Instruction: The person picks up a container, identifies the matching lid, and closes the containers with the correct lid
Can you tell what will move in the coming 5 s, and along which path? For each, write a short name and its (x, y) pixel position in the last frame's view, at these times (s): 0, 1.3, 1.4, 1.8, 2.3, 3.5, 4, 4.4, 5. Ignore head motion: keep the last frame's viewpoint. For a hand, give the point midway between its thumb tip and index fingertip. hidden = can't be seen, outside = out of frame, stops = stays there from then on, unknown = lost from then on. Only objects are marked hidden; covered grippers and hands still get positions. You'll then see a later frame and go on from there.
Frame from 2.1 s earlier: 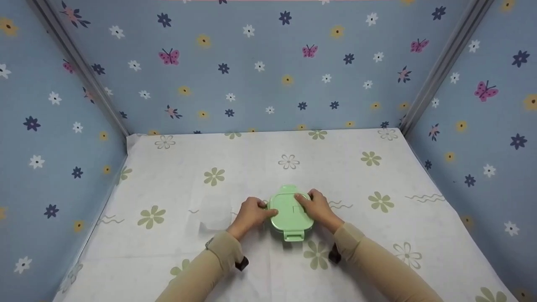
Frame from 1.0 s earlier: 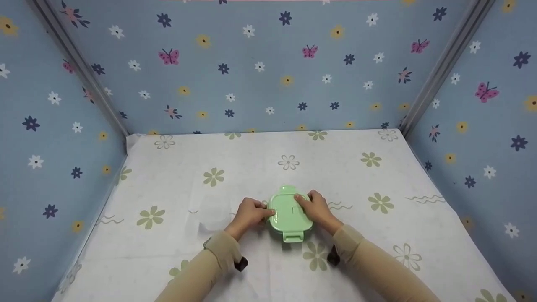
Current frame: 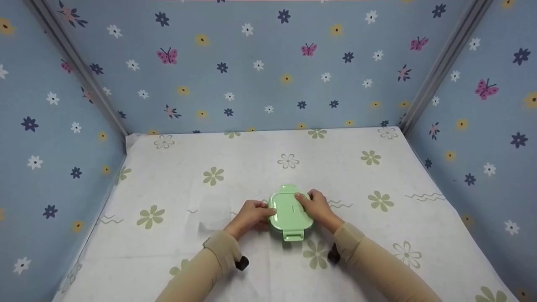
left hand: (269, 207) (269, 207) (269, 207) (268, 206) (267, 211) (267, 211) (267, 202) (268, 193) (271, 189)

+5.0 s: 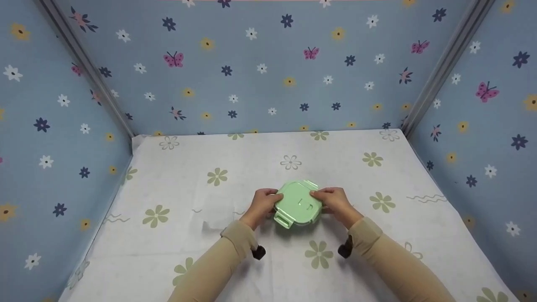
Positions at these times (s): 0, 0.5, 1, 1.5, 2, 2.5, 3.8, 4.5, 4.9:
left hand: (274, 189) (276, 189) (275, 191) (275, 191) (268, 193) (267, 197) (274, 204) (273, 200) (271, 193)

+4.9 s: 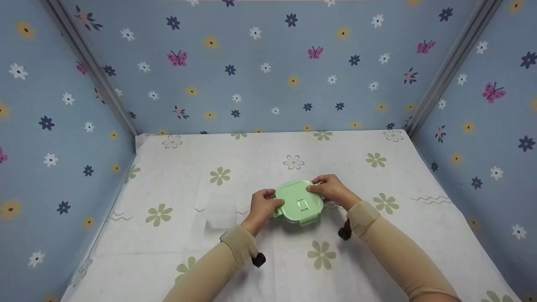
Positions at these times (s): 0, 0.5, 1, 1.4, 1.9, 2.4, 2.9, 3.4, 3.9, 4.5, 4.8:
left hand: (274, 193) (275, 189) (278, 189) (278, 191) (279, 192) (281, 188) (284, 191) stops
right hand: (302, 184) (307, 186) (309, 190) (310, 192) (311, 193) (312, 193) (318, 196) stops

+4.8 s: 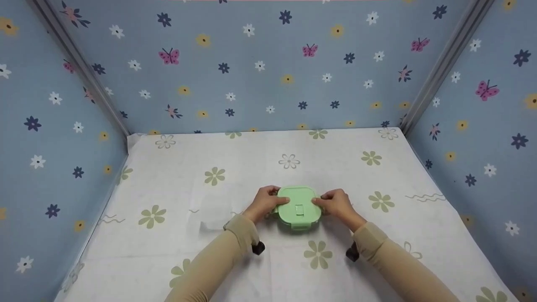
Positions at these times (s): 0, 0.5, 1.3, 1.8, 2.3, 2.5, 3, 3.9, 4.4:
right hand: (310, 198) (310, 197) (309, 197) (309, 197) (310, 197) (310, 197) (309, 197) (308, 196) (305, 185)

